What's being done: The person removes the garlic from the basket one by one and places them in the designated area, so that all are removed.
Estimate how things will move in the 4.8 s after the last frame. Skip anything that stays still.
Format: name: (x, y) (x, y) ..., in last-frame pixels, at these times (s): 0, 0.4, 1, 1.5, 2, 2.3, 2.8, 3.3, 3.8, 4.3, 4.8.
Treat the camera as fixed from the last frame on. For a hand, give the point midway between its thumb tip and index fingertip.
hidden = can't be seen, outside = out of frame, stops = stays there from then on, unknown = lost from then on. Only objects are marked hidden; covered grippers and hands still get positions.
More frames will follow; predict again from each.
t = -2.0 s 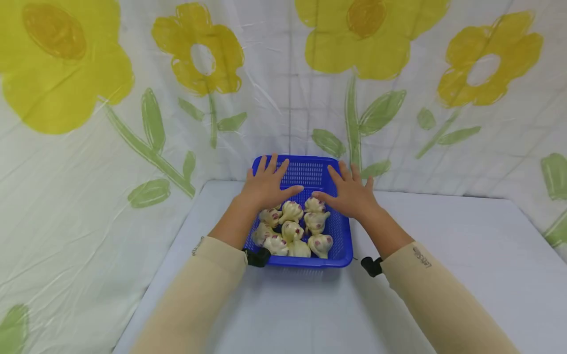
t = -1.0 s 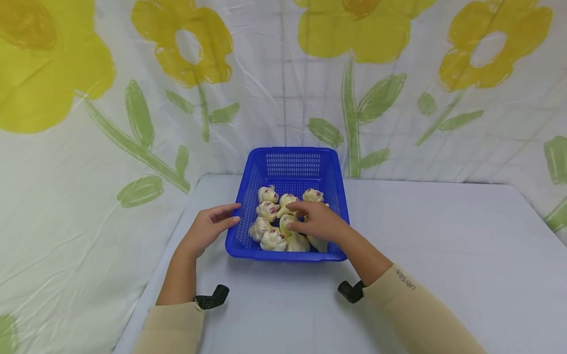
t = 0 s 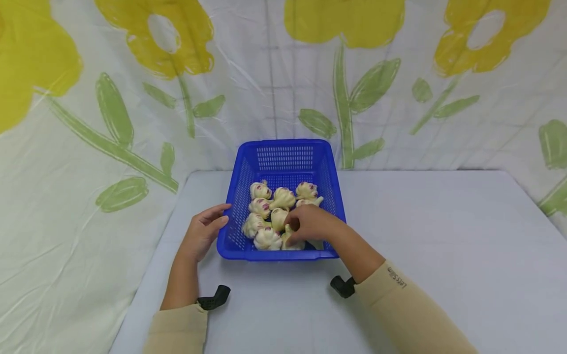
white garlic bulb: (291, 242) (289, 239) (283, 233) (281, 216) (299, 194) (311, 189) (360, 178) (357, 191) stops
right hand: (283, 239) (284, 242) (277, 233) (276, 217) (293, 194) (307, 188) (355, 176) (355, 190) stops

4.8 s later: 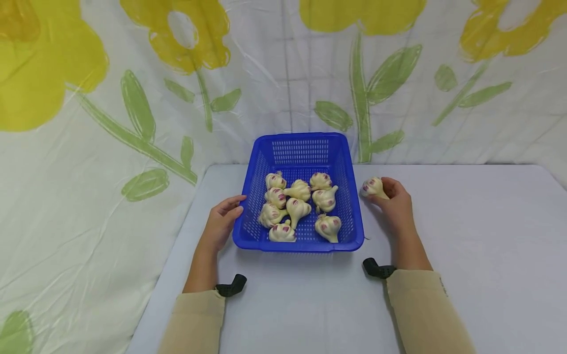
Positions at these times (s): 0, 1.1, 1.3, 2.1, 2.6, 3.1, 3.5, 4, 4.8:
white garlic bulb: (328, 227) (328, 227) (328, 227) (328, 227) (328, 227) (328, 227) (319, 224) (312, 227) (311, 229)
right hand: (373, 188) (373, 186) (374, 185) (349, 174) (302, 202) (301, 219) (306, 228) (307, 224) (307, 232)

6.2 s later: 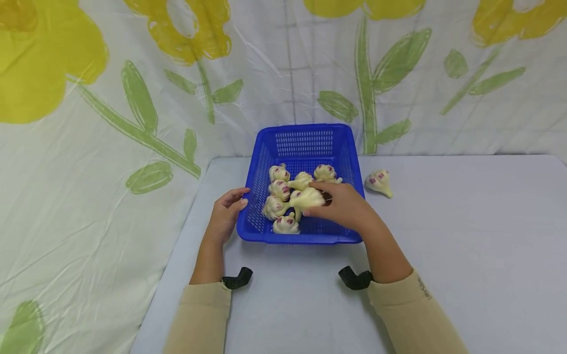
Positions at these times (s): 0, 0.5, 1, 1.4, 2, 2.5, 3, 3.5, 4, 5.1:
white garlic bulb: (308, 200) (319, 188) (347, 172) (387, 161) (435, 165) (432, 176) (424, 182) (418, 185) stops
right hand: (302, 198) (312, 185) (341, 165) (381, 156) (429, 158) (429, 171) (421, 176) (415, 178) stops

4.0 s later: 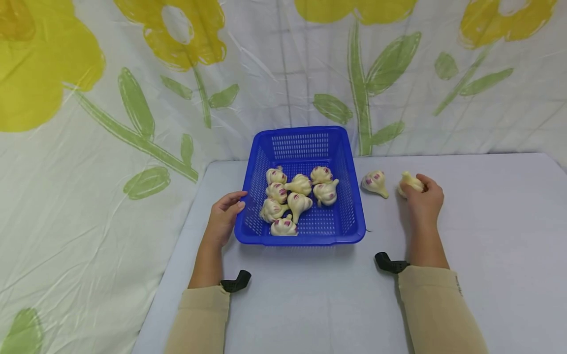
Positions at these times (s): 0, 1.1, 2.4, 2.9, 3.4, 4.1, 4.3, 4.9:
right hand: (408, 178) (407, 177) (368, 160) (322, 177) (291, 190) (263, 214) (262, 217) (262, 220)

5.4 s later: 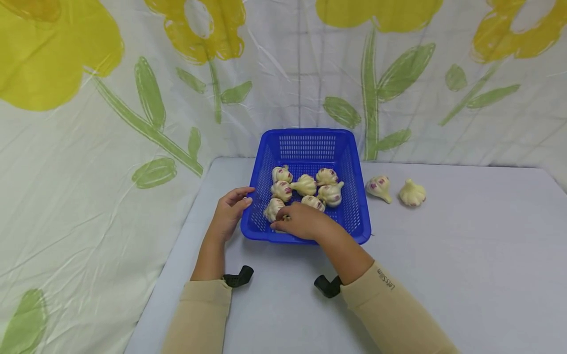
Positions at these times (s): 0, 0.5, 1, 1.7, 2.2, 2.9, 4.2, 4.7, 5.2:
white garlic bulb: (284, 222) (283, 222) (282, 219) (278, 218) (276, 219) (277, 209) (284, 201) (298, 196) (346, 173)
right hand: (269, 224) (270, 223) (272, 216) (266, 218) (262, 219) (266, 209) (277, 198) (289, 194) (340, 169)

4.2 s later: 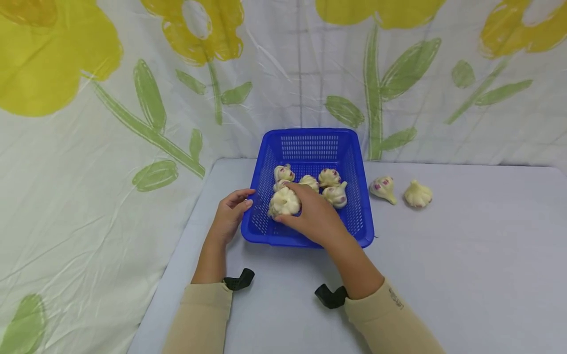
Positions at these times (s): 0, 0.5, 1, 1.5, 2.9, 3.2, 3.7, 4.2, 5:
white garlic bulb: (284, 204) (298, 198) (348, 174) (413, 158) (455, 188) (446, 192) (440, 195) (432, 196) (437, 197)
right hand: (277, 200) (289, 196) (341, 170) (407, 153) (452, 182) (443, 188) (436, 193) (426, 193) (433, 185)

